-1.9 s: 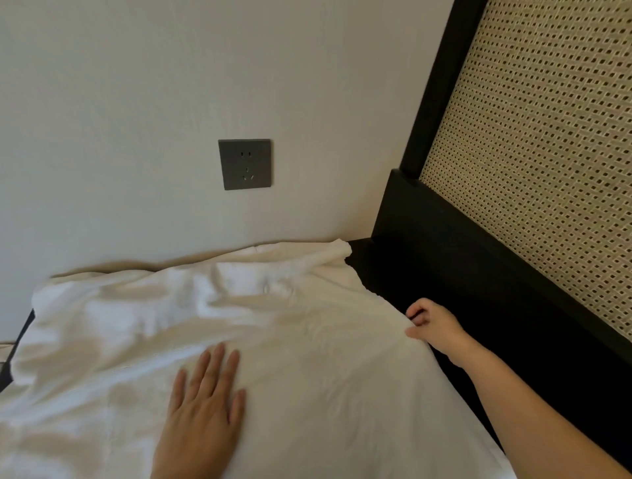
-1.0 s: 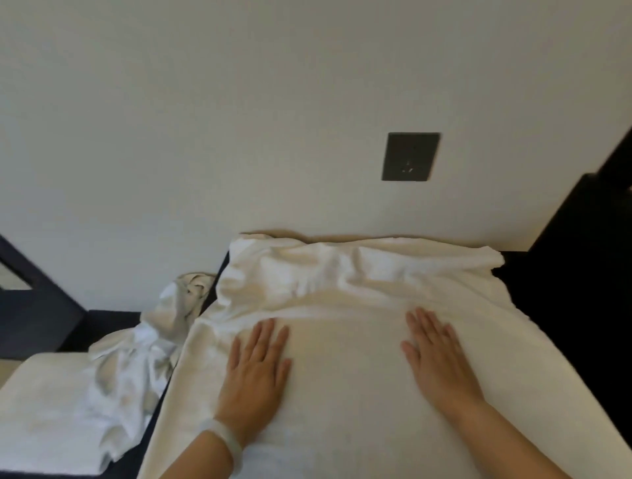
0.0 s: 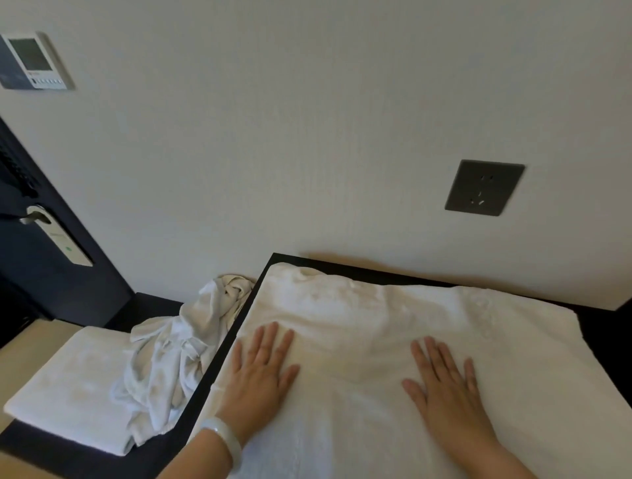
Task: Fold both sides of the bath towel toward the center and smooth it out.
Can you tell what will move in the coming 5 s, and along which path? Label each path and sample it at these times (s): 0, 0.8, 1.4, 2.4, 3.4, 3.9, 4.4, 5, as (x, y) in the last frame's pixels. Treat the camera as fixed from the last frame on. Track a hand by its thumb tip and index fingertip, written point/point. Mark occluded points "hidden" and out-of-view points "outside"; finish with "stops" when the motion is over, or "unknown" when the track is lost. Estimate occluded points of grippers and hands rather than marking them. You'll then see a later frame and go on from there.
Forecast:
white bath towel with embossed lettering: (395, 435) (399, 415) (403, 436) (389, 389) (398, 475) (387, 437) (385, 429) (374, 406)
left hand: (295, 363)/(285, 324) (289, 270)/(278, 275) (261, 363)/(264, 387) (269, 224)/(255, 202) (276, 408)/(272, 375) (231, 348)/(229, 342) (260, 327)/(257, 322) (266, 288)/(266, 286)
right hand: (407, 369)/(425, 332) (388, 300)/(376, 293) (417, 310)/(398, 310) (400, 266)/(394, 246) (435, 414)/(454, 370) (448, 345)/(433, 344) (415, 326)/(420, 321) (412, 288)/(411, 282)

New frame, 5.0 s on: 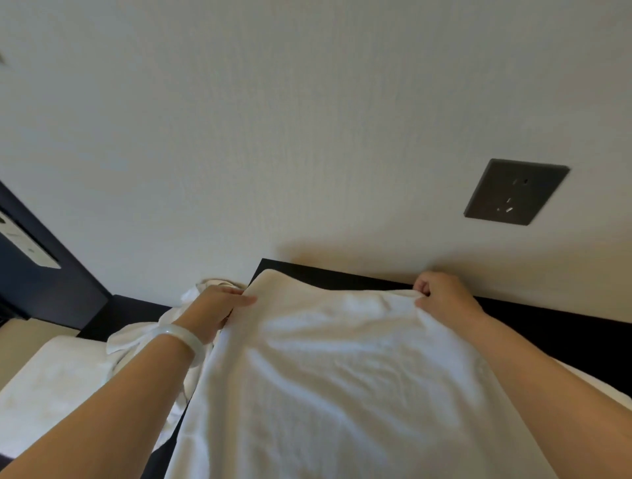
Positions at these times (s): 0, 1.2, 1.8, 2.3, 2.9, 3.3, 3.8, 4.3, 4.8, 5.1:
white bath towel with embossed lettering: (380, 444) (371, 419) (386, 426) (400, 448) (399, 459) (421, 433) (426, 404) (425, 396) (425, 393) (428, 392)
left hand: (254, 305)/(254, 302) (253, 270)/(255, 266) (363, 340)/(350, 309) (421, 370)/(401, 318) (473, 427)/(462, 398) (457, 392)/(440, 359) (446, 352)/(433, 329) (437, 304)/(430, 290) (416, 307)/(409, 298) (408, 288)/(387, 293)
right hand: (419, 302)/(419, 295) (421, 293)/(414, 281) (420, 316)/(427, 285) (527, 415)/(506, 385) (505, 450)/(510, 449) (609, 355)/(621, 338) outside (604, 332)/(605, 339) (608, 334)/(607, 340) (614, 319)/(615, 328)

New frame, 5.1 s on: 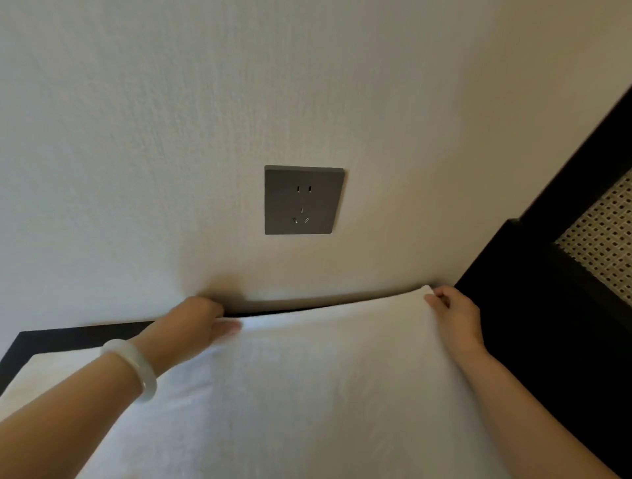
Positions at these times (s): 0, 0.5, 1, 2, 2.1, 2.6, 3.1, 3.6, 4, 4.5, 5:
white bath towel with embossed lettering: (272, 444) (270, 450) (272, 448) (273, 471) (273, 471) outside outside outside outside outside outside
left hand: (239, 320)/(213, 334) (229, 329)/(213, 337) (225, 319)/(205, 334) (278, 395)/(271, 362) (277, 395)/(273, 357) (309, 427)/(296, 390) (311, 442)/(306, 377) (329, 478)/(321, 419) outside/(191, 464) (18, 394)/outside (24, 347)/(18, 370)
right hand: (427, 298)/(429, 306) (406, 320)/(410, 317) (420, 294)/(424, 302) (453, 326)/(454, 325) (475, 378)/(476, 381) (475, 437)/(498, 445) (518, 432)/(524, 439) (390, 406)/(393, 360) (251, 409)/(270, 354) (223, 413)/(243, 364) (230, 409)/(256, 361)

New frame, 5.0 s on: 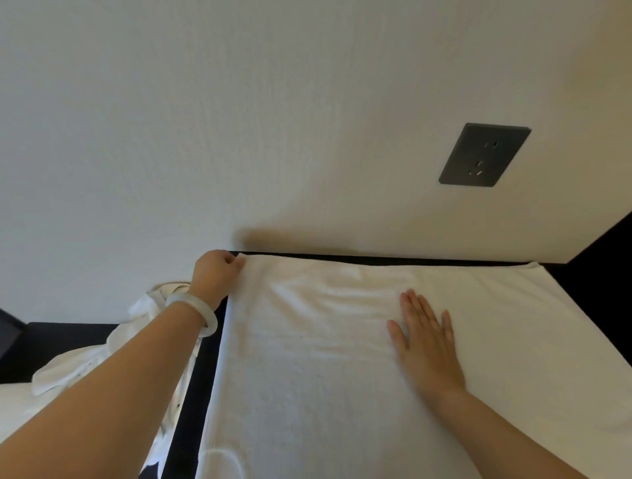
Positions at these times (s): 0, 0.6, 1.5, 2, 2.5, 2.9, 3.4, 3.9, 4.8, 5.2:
left hand: (240, 259)/(237, 275) (305, 320)/(293, 286) (303, 286)/(283, 265) (396, 310)/(385, 277) (396, 310)/(382, 274) (395, 309)/(384, 275) (448, 404)/(428, 363) (340, 412)/(322, 364) outside/(349, 425) outside/(447, 409)
right hand: (394, 320)/(407, 290) (379, 328)/(387, 292) (404, 295)/(413, 268) (530, 291)/(542, 271) (447, 319)/(453, 291) (520, 297)/(536, 278) (452, 379)/(451, 338) (415, 397)/(417, 354) (500, 415)/(505, 375) outside/(496, 425)

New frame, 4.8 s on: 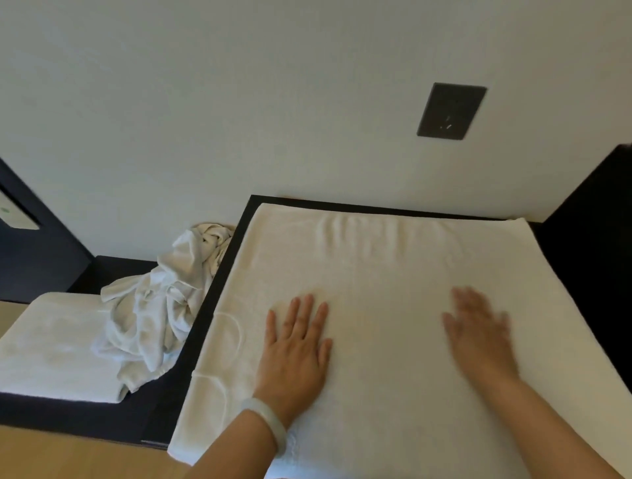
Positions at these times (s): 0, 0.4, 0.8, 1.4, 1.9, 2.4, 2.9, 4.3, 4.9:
white bath towel with embossed lettering: (395, 351) (395, 351) (395, 351) (386, 340) (390, 290) (397, 309) (397, 309) (392, 307) (385, 316)
left hand: (328, 338)/(324, 299) (408, 338)/(402, 302) (404, 340)/(397, 308) (325, 337)/(306, 299) (335, 265)/(322, 239) (290, 295)/(276, 270) (355, 335)/(351, 296) (305, 313)/(290, 278) (351, 326)/(344, 291)
right hand: (447, 315)/(458, 291) (439, 354)/(439, 318) (459, 347)/(470, 312) (462, 348)/(472, 311) (421, 269)/(437, 246) (414, 299)/(426, 274) (481, 322)/(503, 301) (432, 316)/(451, 291) (356, 315)/(367, 282)

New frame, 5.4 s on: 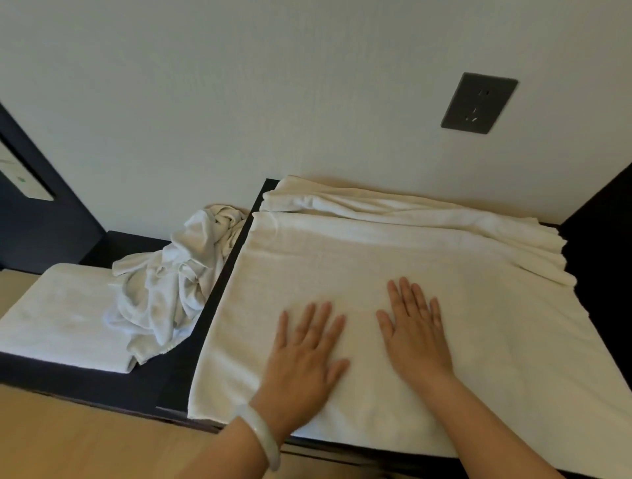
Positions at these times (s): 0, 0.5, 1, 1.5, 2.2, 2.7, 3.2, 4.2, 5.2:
white bath towel with embossed lettering: (410, 296) (410, 296) (410, 296) (410, 296) (410, 296) (397, 316) (411, 317) (424, 271) (407, 286)
left hand: (343, 353)/(338, 318) (314, 342)/(309, 302) (347, 341)/(338, 298) (400, 343)/(397, 302) (258, 355)/(250, 309) (228, 350)/(200, 310) (257, 312)/(265, 281) (273, 193)/(270, 213) (231, 328)/(224, 348)
right hand: (383, 310)/(395, 279) (330, 330)/(341, 294) (463, 349)/(487, 326) (596, 398)/(612, 369) (400, 351)/(411, 316) (327, 355)/(333, 313) (354, 344)/(331, 355) (434, 287)/(435, 273) (422, 350)/(435, 343)

